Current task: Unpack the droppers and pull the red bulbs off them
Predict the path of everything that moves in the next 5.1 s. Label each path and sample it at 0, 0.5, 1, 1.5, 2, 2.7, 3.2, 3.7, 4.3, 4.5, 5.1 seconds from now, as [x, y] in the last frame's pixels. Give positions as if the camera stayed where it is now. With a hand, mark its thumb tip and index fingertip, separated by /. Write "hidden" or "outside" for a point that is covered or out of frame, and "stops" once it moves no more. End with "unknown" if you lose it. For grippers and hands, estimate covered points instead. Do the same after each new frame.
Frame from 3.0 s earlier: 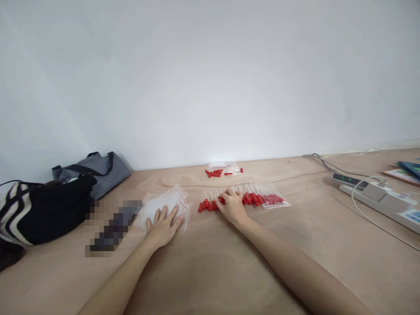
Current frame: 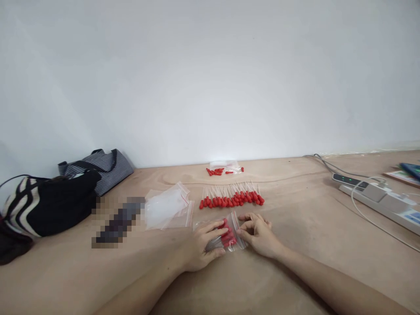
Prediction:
clear zip bag: [223, 234] [223, 242] [226, 243] [224, 242] [222, 242] [225, 234] [227, 233] [226, 231] [226, 231] [225, 231] [229, 232]
bunch of red-bulb droppers: [226, 240] [228, 241] [229, 242] [227, 241] [226, 240] [228, 235] [230, 235] [229, 234] [230, 233] [231, 232] [243, 229]
left hand: [223, 252]/[229, 230] [231, 228]/[239, 228] [237, 230]/[235, 233] [228, 226]/[231, 231] [230, 227]/[230, 235] [223, 250]/[226, 219] [222, 247]/[224, 220] [221, 242]/[225, 218] [223, 242]/[227, 221] stops
right hand: [237, 232]/[239, 239] [233, 231]/[241, 240] [233, 232]/[241, 240] [236, 229]/[232, 232] [238, 229]/[238, 237] [239, 231]/[233, 231] [240, 226]/[236, 232] [237, 239]/[228, 227] [234, 238]/[231, 232] [233, 243]/[234, 235] [248, 236]/[243, 233]

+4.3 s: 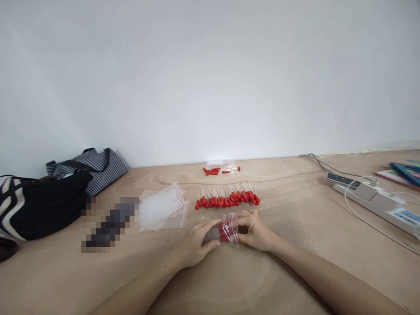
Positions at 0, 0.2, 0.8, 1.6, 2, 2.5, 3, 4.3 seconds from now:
bunch of red-bulb droppers: [226, 234] [227, 233] [239, 229] [250, 225] [272, 203] [266, 192] [264, 196] [261, 196]
right hand: [230, 238]/[227, 232] [229, 243]/[230, 235] [244, 236]/[239, 233] [254, 232]/[249, 228] [277, 206]/[273, 201] [265, 193]/[264, 193] [265, 188]/[265, 201] [230, 237]/[230, 227]

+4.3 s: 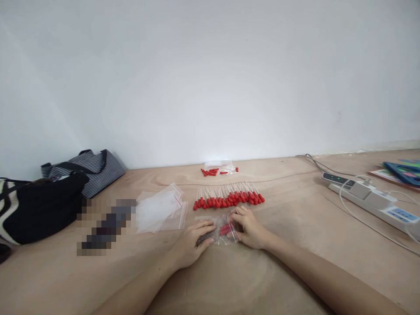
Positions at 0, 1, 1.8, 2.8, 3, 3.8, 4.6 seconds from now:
clear zip bag: [219, 230] [224, 232] [223, 232] [216, 225] [214, 228] [165, 208] [160, 210]
bunch of red-bulb droppers: [224, 230] [253, 227] [264, 191] [267, 192] stops
left hand: [213, 239]/[218, 228] [212, 242]/[218, 229] [212, 241]/[218, 229] [201, 226]/[201, 230] [200, 227]/[201, 226] [161, 205]/[164, 201] [196, 221]/[201, 214]
right hand: [228, 237]/[228, 228] [256, 235]/[256, 231] [258, 191]/[260, 194] [264, 193]/[263, 193] [264, 192]/[264, 192] [247, 212]/[242, 211] [238, 239]/[230, 222]

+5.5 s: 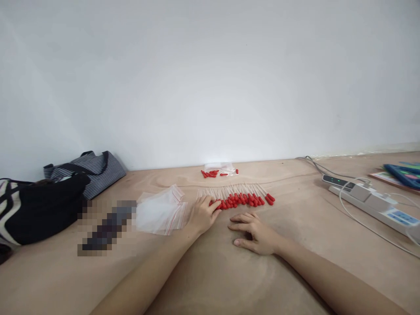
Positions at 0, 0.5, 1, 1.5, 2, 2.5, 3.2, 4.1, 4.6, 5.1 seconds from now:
red dropper bulb: hidden [204, 216] [216, 225] [222, 227] [222, 228] [214, 225] [196, 219] hidden hidden [196, 217]
clear dropper tube: hidden [220, 204] [227, 225] [228, 224] [229, 224] [230, 223] [230, 214] [226, 218] [223, 220] [223, 220]
red dropper bulb: hidden hidden hidden hidden hidden hidden hidden [203, 205] [218, 225] [233, 211]
clear dropper tube: hidden hidden hidden hidden hidden hidden hidden hidden [229, 220] [244, 213]
left hand: [220, 209]/[221, 203] [205, 219]/[207, 215] [218, 231]/[222, 228] [217, 227]/[219, 233] [217, 229]/[226, 218] [211, 226]/[214, 225] [201, 215]/[195, 215] [208, 203]/[205, 207] [214, 227]/[213, 228] [228, 238]/[225, 227]
right hand: [236, 247]/[228, 229] [240, 224]/[238, 217] [226, 227]/[221, 226] [227, 227]/[227, 231] [227, 228]/[227, 232] [233, 223]/[229, 222] [234, 216]/[226, 213] [229, 220]/[230, 217] [231, 224]/[227, 212] [243, 214]/[240, 215]

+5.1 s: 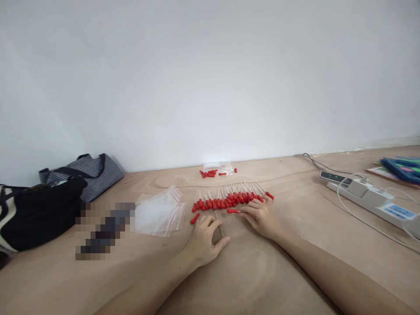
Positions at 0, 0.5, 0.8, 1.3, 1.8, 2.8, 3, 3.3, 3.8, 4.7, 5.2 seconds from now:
red dropper bulb: [232, 211] [231, 217] [220, 229] [221, 231] [219, 228] [203, 219] [200, 216] [200, 216] hidden hidden hidden
clear dropper tube: [243, 212] [241, 215] [229, 226] [228, 228] [228, 226] [226, 219] [224, 219] stops
left hand: [228, 238]/[224, 226] [227, 231]/[224, 221] [223, 232]/[224, 225] [219, 228]/[220, 232] [220, 229]/[222, 227] [210, 220]/[202, 219] [209, 220]/[203, 216] [206, 218]/[204, 213] [226, 208]/[221, 203] [214, 228]/[218, 225] [225, 233]/[226, 229]
right hand: [242, 213]/[239, 214] [240, 216]/[235, 217] [227, 227]/[224, 227] [232, 226]/[225, 228] [232, 225]/[224, 225] [233, 219]/[228, 223] [228, 225]/[225, 224] [226, 231]/[222, 221] [231, 240]/[227, 221] [231, 230]/[225, 218] [232, 228]/[226, 228]

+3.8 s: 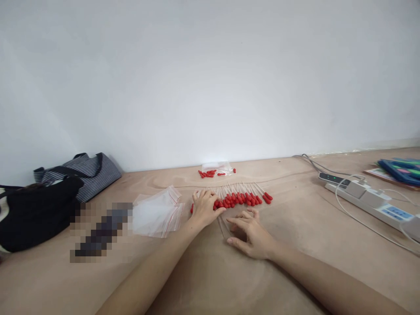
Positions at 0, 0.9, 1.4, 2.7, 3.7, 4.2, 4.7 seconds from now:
red dropper bulb: hidden [216, 227] [221, 231] [218, 231] [205, 220] [214, 214] [214, 214]
left hand: [224, 209]/[219, 204] [212, 229]/[216, 226] [223, 234]/[224, 230] [217, 230]/[216, 234] [202, 225]/[203, 222] [218, 205]/[214, 205] [208, 200]/[206, 203]
right hand: [229, 242]/[225, 222] [229, 231]/[223, 219] [230, 229]/[224, 229] [232, 229]/[216, 226] [226, 229]/[222, 227] [230, 234]/[222, 220] [234, 228]/[227, 222]

